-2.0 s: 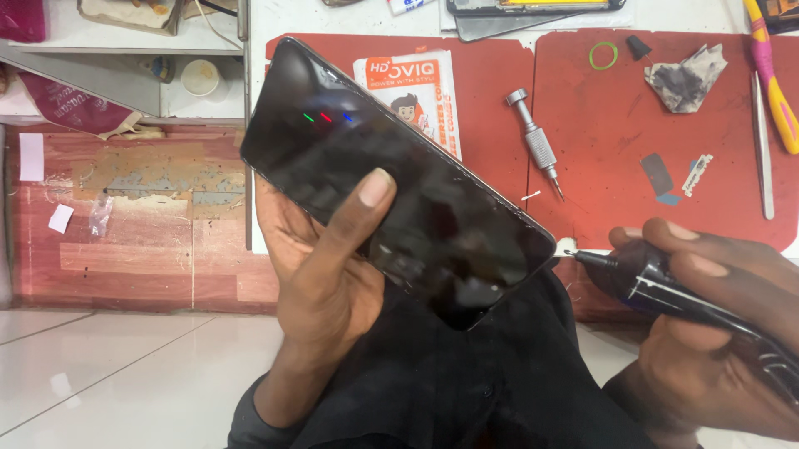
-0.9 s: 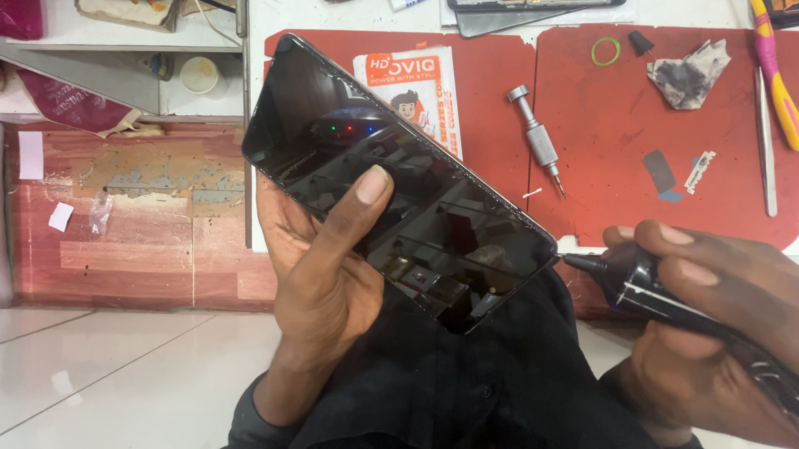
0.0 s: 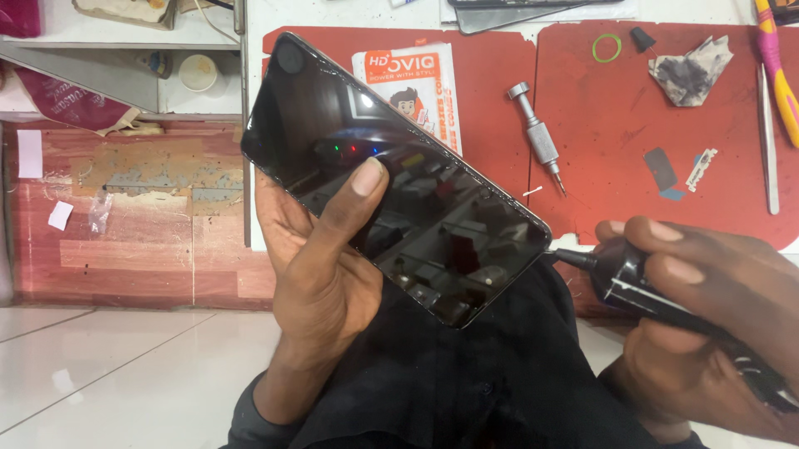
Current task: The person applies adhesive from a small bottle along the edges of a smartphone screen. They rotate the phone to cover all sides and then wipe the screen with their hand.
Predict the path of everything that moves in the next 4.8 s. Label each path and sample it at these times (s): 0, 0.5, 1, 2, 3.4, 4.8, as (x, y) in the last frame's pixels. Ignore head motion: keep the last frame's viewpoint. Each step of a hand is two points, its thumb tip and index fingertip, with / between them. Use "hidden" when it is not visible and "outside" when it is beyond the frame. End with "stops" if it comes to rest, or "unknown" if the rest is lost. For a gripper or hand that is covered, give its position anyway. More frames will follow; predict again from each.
black smartphone: (396, 181) (398, 182) (396, 182) (395, 181) (396, 180) (496, 305)
black adhesive bottle: (674, 308) (652, 312) (651, 303) (638, 312) (657, 279) (518, 213)
left hand: (373, 179)/(310, 104) (374, 178)/(311, 107) (373, 173)/(315, 99) (372, 175)/(308, 101) (377, 176)/(318, 102) (482, 329)/(497, 282)
right hand: (652, 297)/(691, 252) (625, 306)/(653, 256) (618, 313)/(641, 255) (610, 324)/(615, 259) (650, 269)/(665, 248) (554, 200)/(538, 170)

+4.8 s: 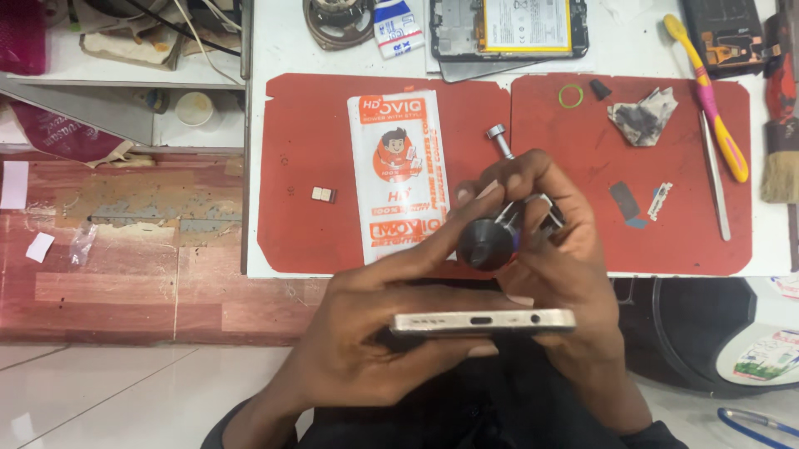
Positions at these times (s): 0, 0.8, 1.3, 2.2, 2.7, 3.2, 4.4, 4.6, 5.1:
black smartphone: (482, 323) (466, 326) (487, 302) (486, 299) (486, 300) (497, 308) (499, 301) (496, 304) (476, 268)
black adhesive bottle: (499, 238) (483, 266) (490, 256) (486, 255) (477, 260) (497, 261) (500, 262) (490, 265) (492, 225)
small black bottle cap: (599, 89) (598, 110) (532, 205) (519, 218) (530, 217) (543, 216) (541, 238) (529, 229) (503, 211)
left hand: (470, 346)/(482, 300) (451, 345)/(474, 298) (457, 337)/(479, 288) (454, 335)/(474, 290) (446, 331)/(472, 289) (452, 338)/(485, 297) (458, 338)/(488, 284) (451, 334)/(479, 288) (461, 319)/(478, 236)
right hand: (530, 226)/(516, 200) (605, 114)/(599, 86) (540, 210)/(530, 174) (536, 207)/(522, 185) (552, 254)/(510, 233) (541, 196)/(521, 184) (560, 224)/(529, 209) (546, 249)/(528, 233) (514, 243)/(486, 182)

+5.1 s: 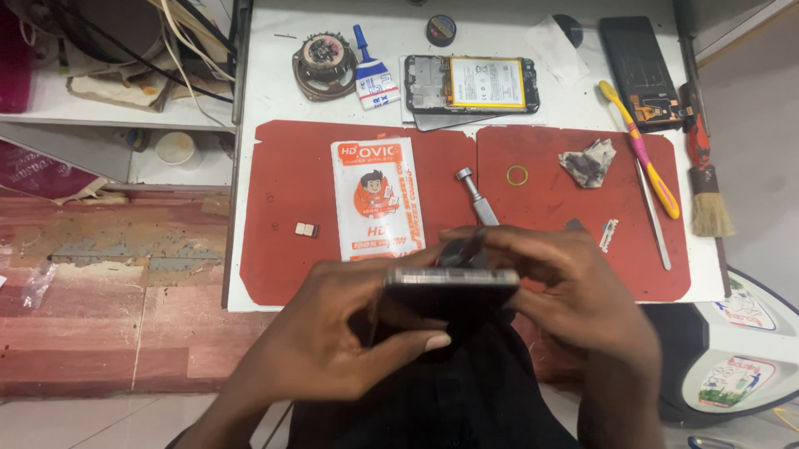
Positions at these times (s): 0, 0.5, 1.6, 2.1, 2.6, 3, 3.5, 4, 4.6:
black smartphone: (451, 294) (393, 211) (403, 144) (338, 132) (322, 148) (288, 149) (292, 149) (414, 184) (450, 194)
black adhesive bottle: (463, 254) (562, 173) stops
small black bottle cap: (473, 242) (560, 122) stops
silver precision screwdriver: (481, 206) (481, 206) (481, 206) (481, 206) (481, 206) (481, 206) (492, 178) (504, 173) (504, 173)
left hand: (438, 343)/(451, 265) (397, 219)/(377, 186) (410, 200)/(400, 131) (360, 164)/(335, 121) (341, 165)/(317, 141) (320, 170)/(287, 140) (322, 168)/(289, 136) (418, 218)/(411, 167) (118, 150)/(138, 152)
right hand: (484, 271)/(457, 216) (609, 190)/(607, 169) (446, 123)/(438, 75) outside outside (494, 214)/(501, 150) (477, 190)/(497, 167) (423, 209)/(416, 153) (464, 190)/(452, 164)

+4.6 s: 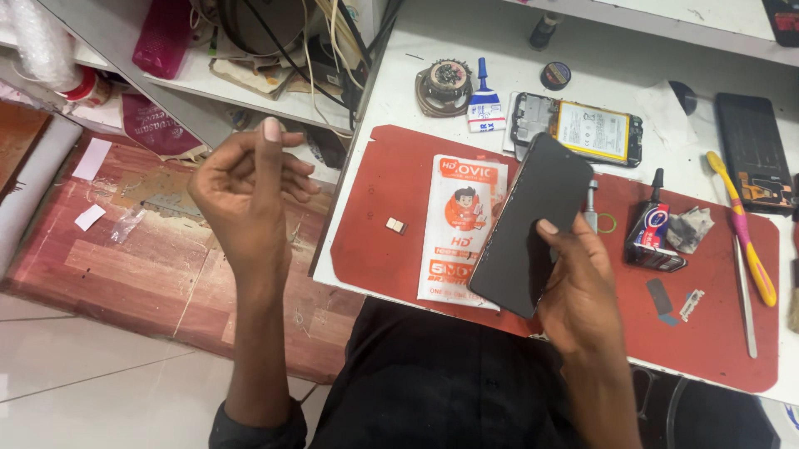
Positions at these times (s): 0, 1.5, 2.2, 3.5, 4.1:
black smartphone: (532, 224) (532, 254) (552, 254) (431, 215) (370, 174)
left hand: (280, 121)/(289, 126) (471, 326)/(501, 205) (519, 240)/(508, 169) (422, 218)/(415, 152) (376, 180)/(357, 124)
right hand: (549, 224)/(540, 197) (552, 247)/(525, 225) (572, 250)/(553, 235) (625, 190)/(479, 177) (472, 247)/(516, 211)

